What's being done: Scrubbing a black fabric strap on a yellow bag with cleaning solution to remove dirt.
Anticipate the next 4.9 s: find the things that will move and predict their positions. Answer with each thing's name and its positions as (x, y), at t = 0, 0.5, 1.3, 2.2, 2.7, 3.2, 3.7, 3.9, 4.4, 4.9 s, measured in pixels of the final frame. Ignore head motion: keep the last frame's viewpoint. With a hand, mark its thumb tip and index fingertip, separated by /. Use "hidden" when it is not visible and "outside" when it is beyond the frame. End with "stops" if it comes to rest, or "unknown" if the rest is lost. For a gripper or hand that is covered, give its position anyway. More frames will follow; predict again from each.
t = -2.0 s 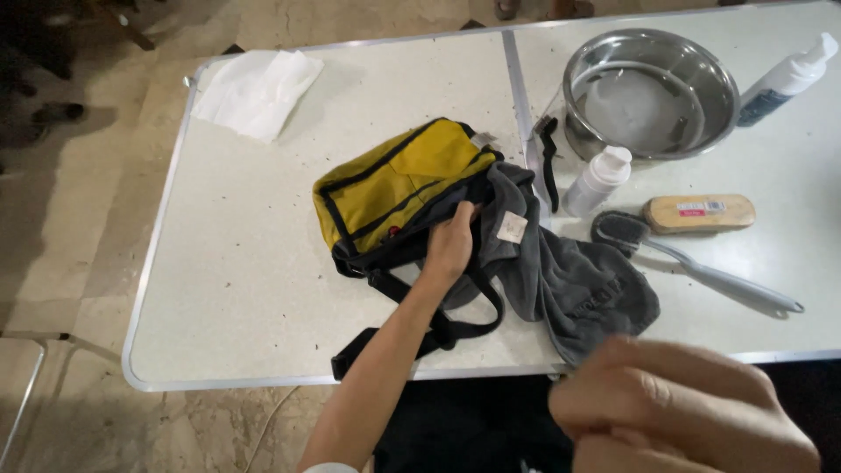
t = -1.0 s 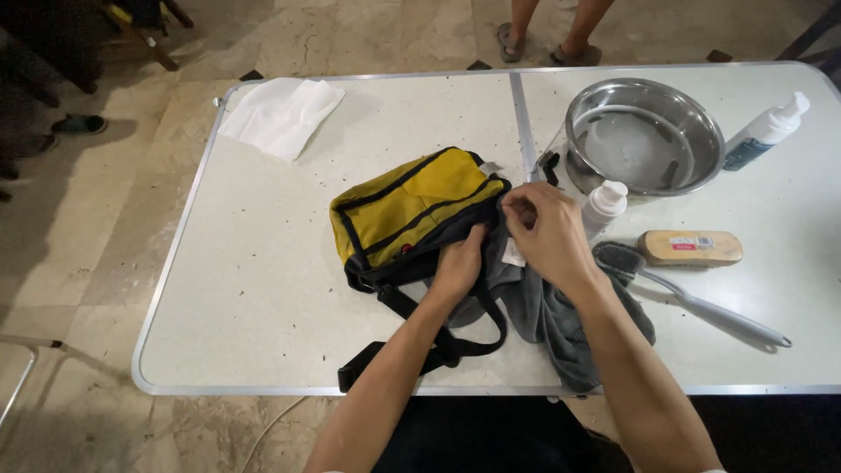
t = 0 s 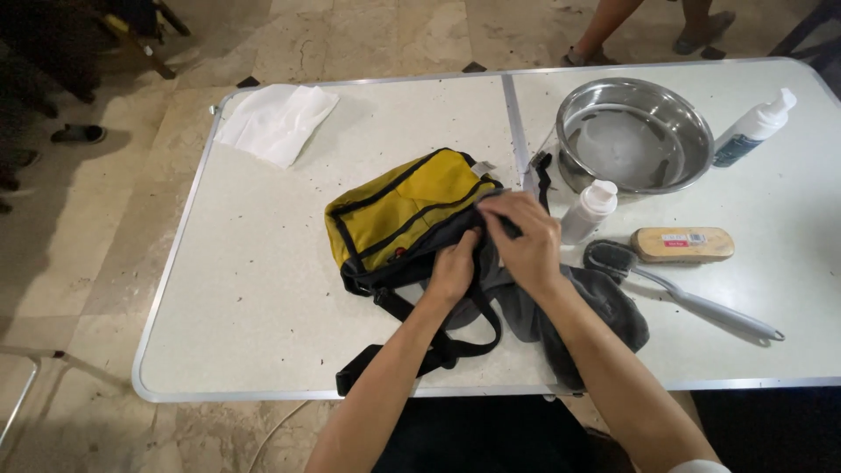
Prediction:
dark gray towel: (545, 294) (544, 296) (543, 296) (542, 296) (525, 289) (525, 289) (525, 289) (525, 289) (542, 295) (541, 293)
left hand: (476, 225)/(480, 235) (476, 227)/(479, 237) (473, 232)/(482, 241) (490, 197)/(481, 233) (477, 219)/(469, 212) (476, 219)/(469, 212) (476, 217)/(468, 208) (477, 217)/(473, 215) (470, 206)/(477, 217) (468, 217)/(478, 231)
right hand: (484, 208)/(478, 205) (489, 206)/(480, 206) (481, 219)/(467, 220) (490, 207)/(480, 188) (561, 312)/(644, 329) (678, 299)/(792, 309) (579, 202)/(576, 125) (513, 223)/(524, 165) (479, 216)/(481, 201) (473, 221)/(470, 214)

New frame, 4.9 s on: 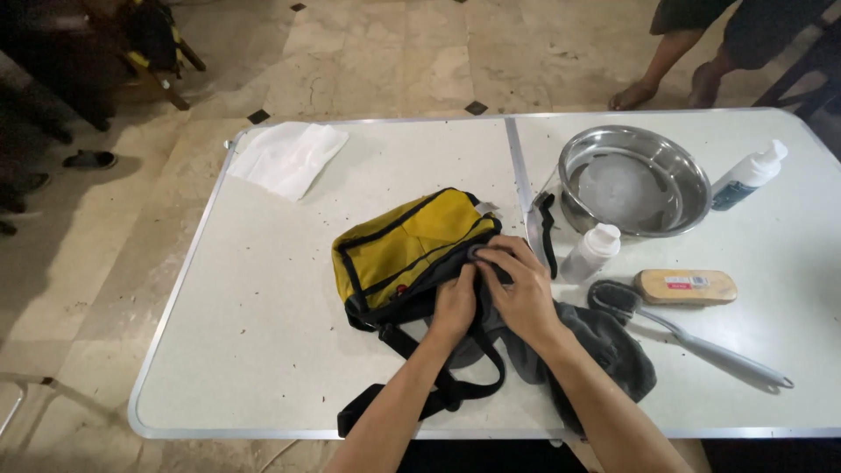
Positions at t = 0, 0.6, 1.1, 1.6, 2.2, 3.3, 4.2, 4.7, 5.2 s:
left hand: (475, 254)/(484, 267) (479, 265)/(487, 271) (475, 264)/(482, 269) (470, 263)/(481, 267) (473, 261)/(485, 269) (466, 268)/(478, 274) (466, 266)/(478, 272) (473, 263)/(485, 272) (481, 243)/(483, 257)
right hand: (480, 258)/(478, 252) (494, 245)/(490, 241) (491, 247)/(484, 245) (493, 250)/(486, 248) (499, 248)/(492, 245) (489, 254)/(481, 252) (486, 260)/(478, 258) (498, 248)/(492, 247) (492, 249)/(489, 245)

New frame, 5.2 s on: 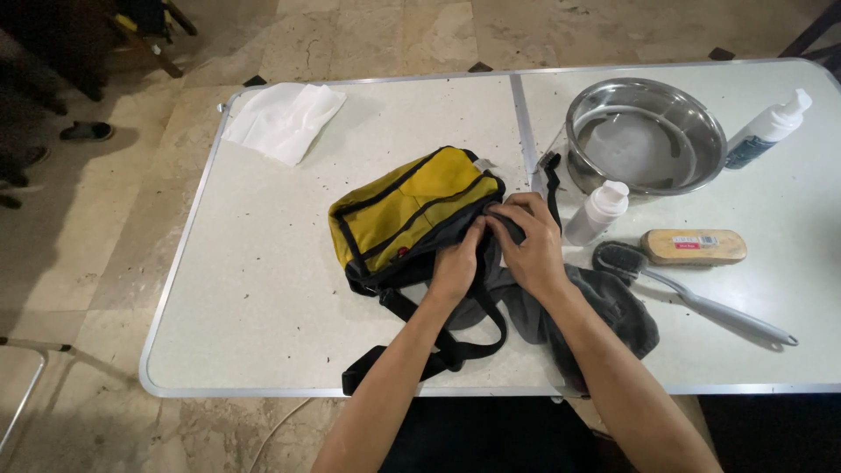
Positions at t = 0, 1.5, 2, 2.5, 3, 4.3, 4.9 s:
left hand: (484, 204)/(487, 220) (490, 232)/(490, 255) (490, 203)/(487, 221) (492, 228)/(490, 228) (492, 215)/(493, 210) (495, 208)/(496, 211) (494, 204)/(490, 210)

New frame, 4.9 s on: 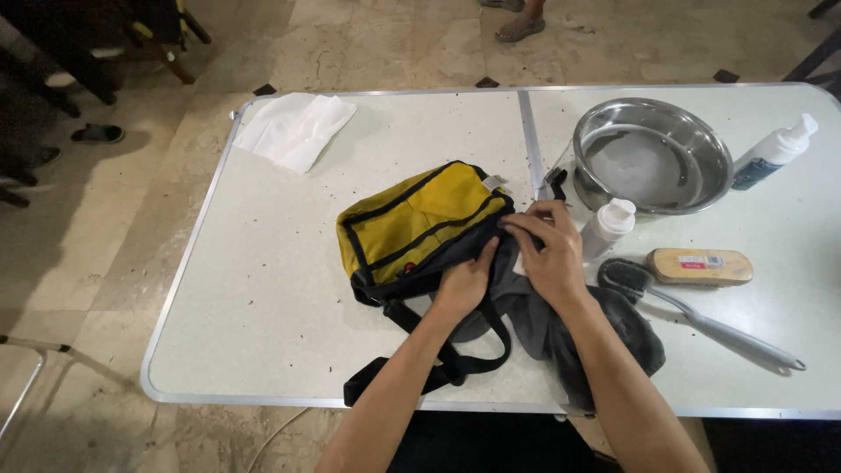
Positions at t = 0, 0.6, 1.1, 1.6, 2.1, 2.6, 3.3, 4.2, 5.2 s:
left hand: (502, 219)/(496, 225) (499, 239)/(492, 234) (496, 222)/(492, 234) (493, 235)/(490, 248) (494, 232)/(491, 247) (489, 232)/(487, 247) (487, 241)/(490, 247) stops

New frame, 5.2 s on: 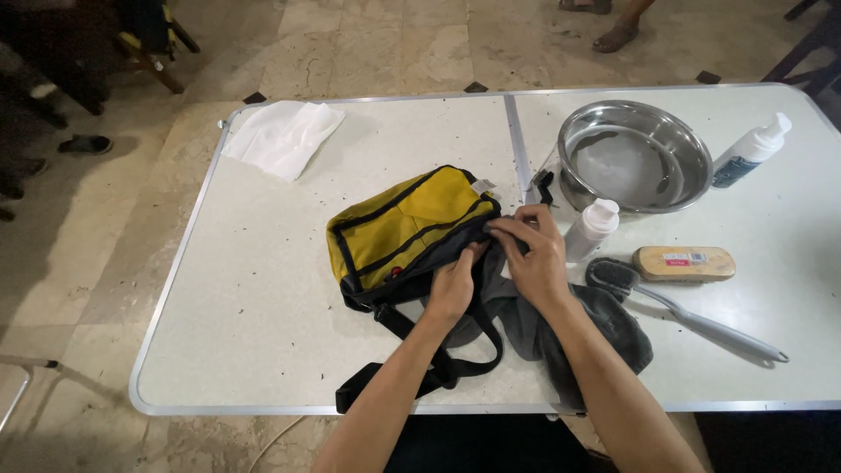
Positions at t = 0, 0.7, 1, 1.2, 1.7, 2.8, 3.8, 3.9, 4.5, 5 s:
right hand: (498, 226)/(492, 223) (500, 224)/(491, 221) (494, 228)/(486, 225) (486, 231)/(477, 230) (494, 225)/(485, 225) (498, 227)/(492, 222) (486, 238)/(477, 235) (498, 228)/(490, 225) (490, 233)/(480, 230) (500, 230)/(491, 228)

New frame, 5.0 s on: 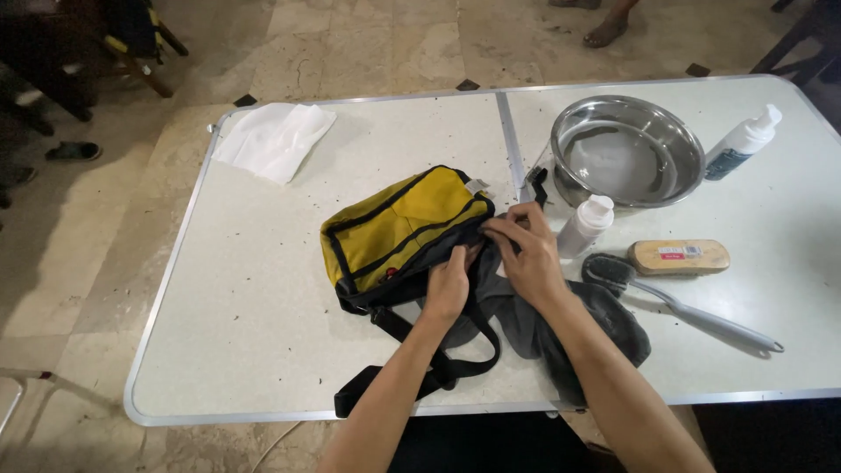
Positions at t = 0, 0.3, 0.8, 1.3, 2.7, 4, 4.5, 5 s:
left hand: (462, 248)/(475, 257) (463, 243)/(476, 252) (456, 243)/(473, 251) (457, 241)/(473, 247) (458, 237)/(473, 245) (450, 243)/(463, 238) (484, 220)/(466, 221) (487, 237)/(471, 233)

